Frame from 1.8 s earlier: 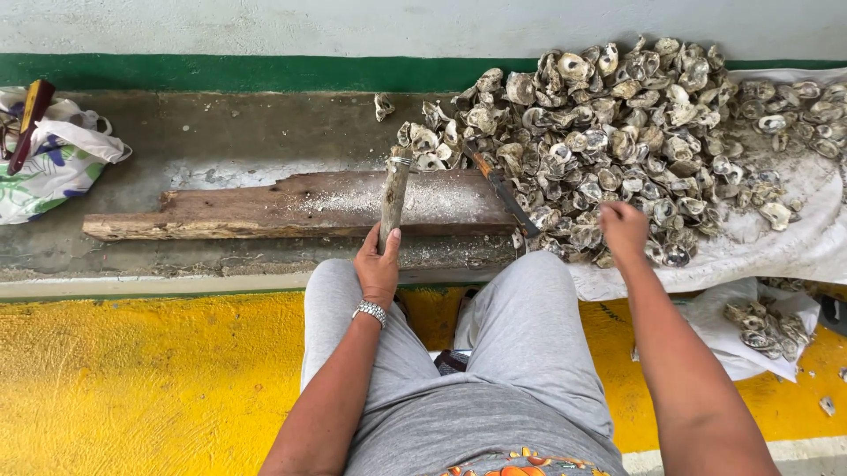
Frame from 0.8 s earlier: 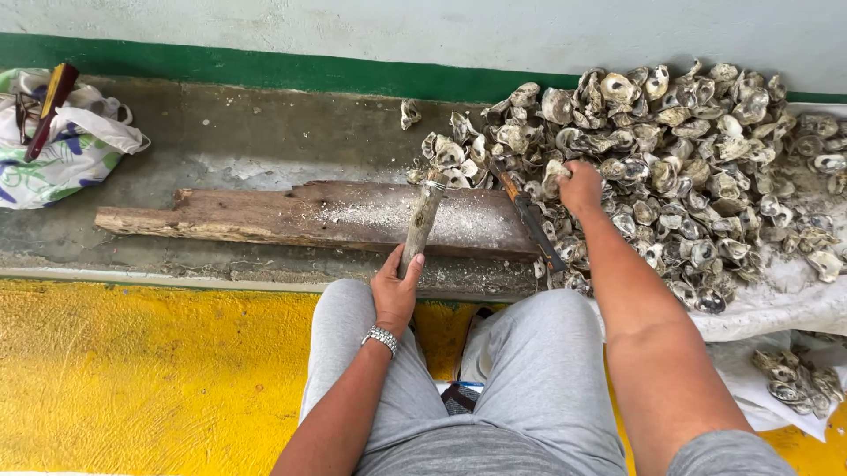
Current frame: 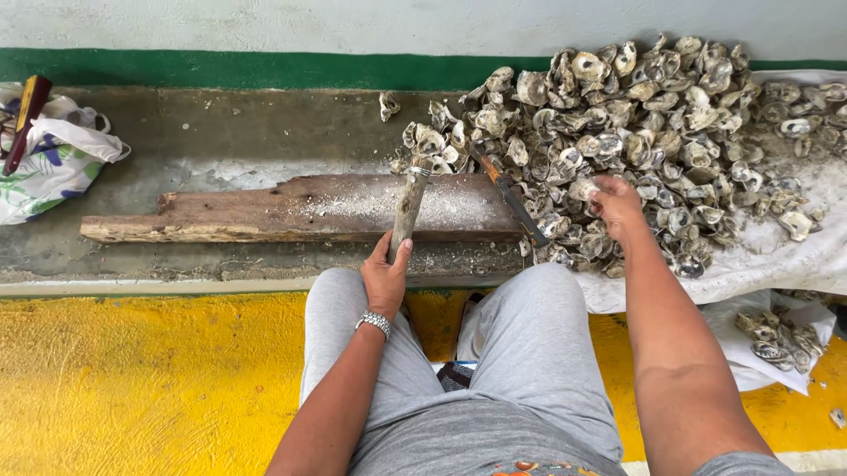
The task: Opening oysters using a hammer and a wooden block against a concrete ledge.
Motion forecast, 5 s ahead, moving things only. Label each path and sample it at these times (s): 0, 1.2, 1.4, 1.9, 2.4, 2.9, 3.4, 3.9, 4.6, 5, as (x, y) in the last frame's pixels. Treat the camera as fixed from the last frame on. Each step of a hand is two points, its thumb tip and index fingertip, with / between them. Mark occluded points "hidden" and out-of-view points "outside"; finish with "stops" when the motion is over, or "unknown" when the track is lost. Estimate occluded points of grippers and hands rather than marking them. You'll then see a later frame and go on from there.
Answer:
wooden stick with a wire-bound nail: (408, 212) (423, 226) (422, 225) (426, 222) (428, 222) (428, 218) (431, 223) (444, 230) (416, 212) (414, 207)
claw hammer with orange and black handle: (506, 189) (498, 173) (507, 164) (477, 216) (479, 214) (489, 207) (500, 197) (505, 215) stops
whitish oyster shell: (584, 190) (445, 213) (445, 213) (445, 213) (445, 213) (445, 213) (465, 204) (482, 197) (648, 324) (788, 352)
left hand: (408, 241)/(396, 230) (417, 253)/(404, 242) (418, 252)/(405, 241) (418, 253)/(404, 239) (421, 250)/(404, 236) (420, 248)/(402, 236) (422, 254)/(410, 236) (431, 261)/(421, 238) (412, 242)/(401, 227) (410, 239)/(398, 226)
right hand: (590, 192)/(596, 176) (492, 208)/(506, 202) (497, 214)/(506, 204) (491, 272)/(501, 229) (493, 262)/(505, 221) (483, 233)/(484, 225) (498, 201)/(508, 191) (484, 205)/(477, 201) (656, 326)/(658, 319) (732, 327)/(731, 326)

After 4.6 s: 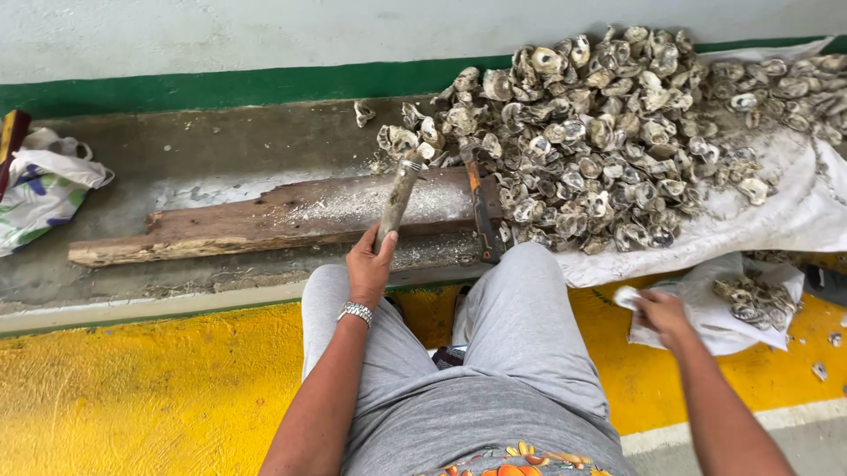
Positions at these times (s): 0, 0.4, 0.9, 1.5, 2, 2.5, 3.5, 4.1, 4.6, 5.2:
claw hammer with orange and black handle: (479, 201) (479, 201) (479, 201) (479, 201) (479, 201) (476, 197) (460, 201) (448, 209) (455, 226) (472, 217)
whitish oyster shell: (627, 297) (756, 309) hidden hidden hidden hidden hidden hidden hidden hidden
white and gray oyster shell: hidden hidden (575, 175) (556, 162) (432, 169) (428, 195) stops
right hand: (634, 298)/(636, 292) (704, 292)/(702, 292) (564, 186)/(572, 176) (569, 164)/(571, 158) (443, 176)/(438, 171) (475, 217)/(502, 197) (463, 229)/(466, 214) (453, 232)/(453, 216) (460, 254)/(460, 239) (465, 246)/(472, 226)

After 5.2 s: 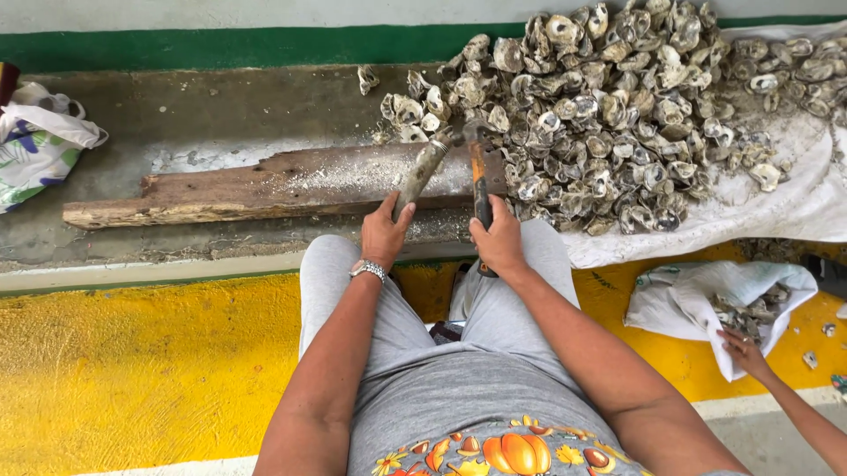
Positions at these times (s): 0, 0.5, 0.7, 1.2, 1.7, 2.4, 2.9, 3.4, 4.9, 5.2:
wooden stick with a wire-bound nail: (418, 177) (417, 179) (419, 177) (421, 175) (426, 174) (425, 174) (408, 170) (425, 185) (388, 167) (387, 166)
claw hammer with orange and black handle: (480, 189) (482, 178) (483, 178) (485, 184) (475, 182) (477, 156) (503, 164) (484, 175) stops
white and gray oyster shell: (438, 164) (438, 164) (438, 164) (438, 164) (438, 164) (438, 164) (434, 160) (462, 167) hidden hidden
left hand: (413, 204)/(398, 192) (413, 203)/(399, 191) (415, 203)/(399, 191) (416, 202)/(401, 191) (420, 200)/(405, 190) (420, 197)/(406, 190) (409, 192)/(402, 192) (411, 217)/(398, 196) (390, 196)/(381, 186) (388, 196)/(380, 185)
right hand: (472, 220)/(480, 200) (476, 219)/(490, 190) (480, 221)/(493, 190) (488, 229)/(498, 196) (487, 225)/(499, 191) (489, 203)/(495, 175) (483, 185)/(495, 184) (457, 169)/(455, 148) (647, 247)/(644, 244) (618, 166)/(614, 164)

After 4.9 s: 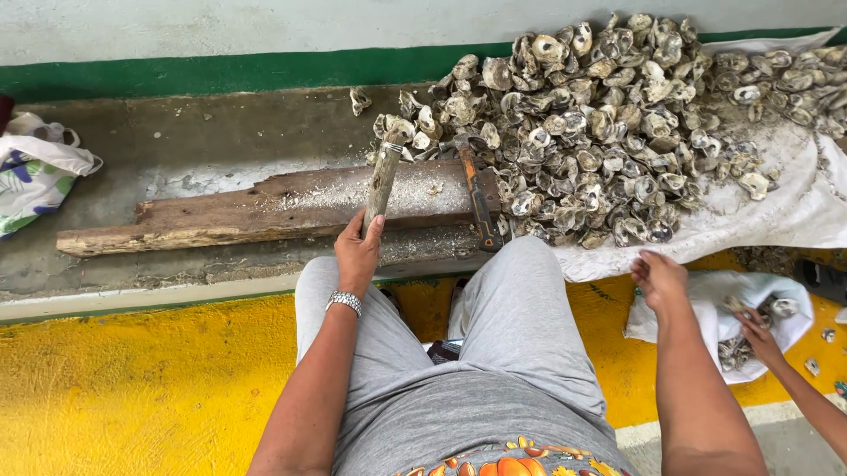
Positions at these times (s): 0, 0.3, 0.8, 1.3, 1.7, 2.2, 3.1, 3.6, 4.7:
wooden stick with a wire-bound nail: (380, 189) (379, 187) (382, 187) (382, 188) (384, 198) (395, 202) stops
claw hammer with orange and black handle: (476, 193) (476, 193) (476, 193) (476, 193) (476, 193) (472, 184) (498, 150) (464, 182) (473, 195)
gray oyster shell: hidden hidden hidden (508, 167) (417, 191) (425, 187) (425, 187) (425, 187) (558, 212)
left hand: (382, 217)/(373, 208) (381, 217)/(373, 206) (383, 218)/(375, 209) (383, 218)/(372, 210) (386, 223)/(370, 212) (392, 229)/(375, 219) stops
right hand: (643, 255)/(641, 253) (609, 176)/(605, 175) (555, 192)/(553, 168) (521, 164)/(523, 162) (422, 189)/(422, 183) (468, 207)/(486, 206) (493, 222)/(516, 182) (462, 210)/(467, 186) (563, 213)/(563, 209)

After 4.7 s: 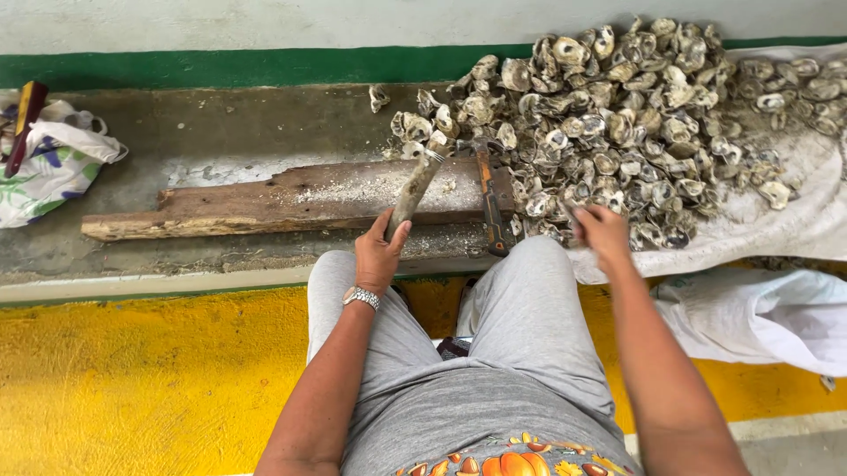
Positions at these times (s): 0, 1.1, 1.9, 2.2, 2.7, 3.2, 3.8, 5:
right hand: (577, 215)/(577, 211) (607, 184)/(631, 165) (637, 180)/(642, 168) (585, 179)/(603, 153) (571, 184)/(580, 157) (588, 159)/(603, 148) (542, 177)/(544, 181) (506, 159)/(506, 147)

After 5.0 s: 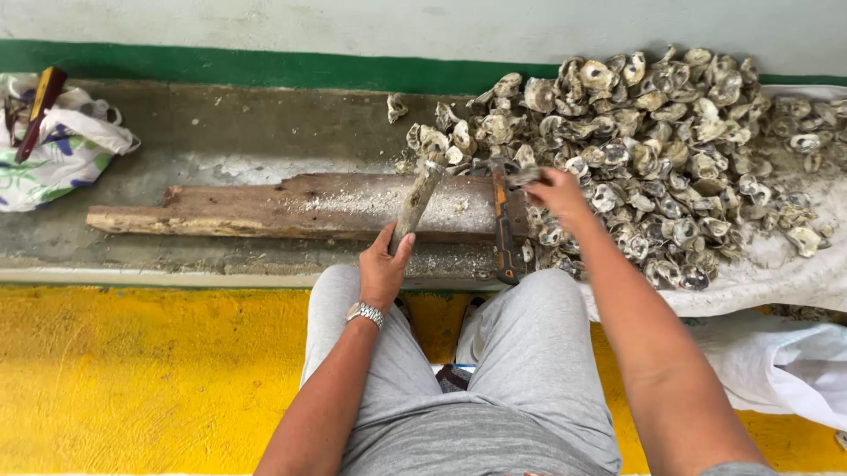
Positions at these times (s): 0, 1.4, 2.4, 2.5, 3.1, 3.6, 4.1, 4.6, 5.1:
wooden stick with a wire-bound nail: (416, 208) (418, 214) (375, 188) stops
claw hammer with orange and black handle: (503, 221) (506, 200) (499, 202) (502, 205) (480, 209) (446, 218) (446, 212) stops
gray-brown oyster shell: (524, 176) (450, 193) (446, 171) (457, 159) (424, 192) (417, 207) stops
left hand: (412, 236)/(399, 222) (414, 240)/(397, 227) (428, 172)/(449, 158) (442, 166)/(455, 150) (419, 186)/(417, 184) (411, 206)/(408, 203) (412, 205)/(406, 205) stops
right hand: (527, 186)/(528, 172) (493, 225)/(492, 225) (491, 212)/(487, 214) (494, 213)/(490, 218) (469, 214)/(473, 212) (445, 233)/(456, 235) (444, 224)/(454, 227) stops

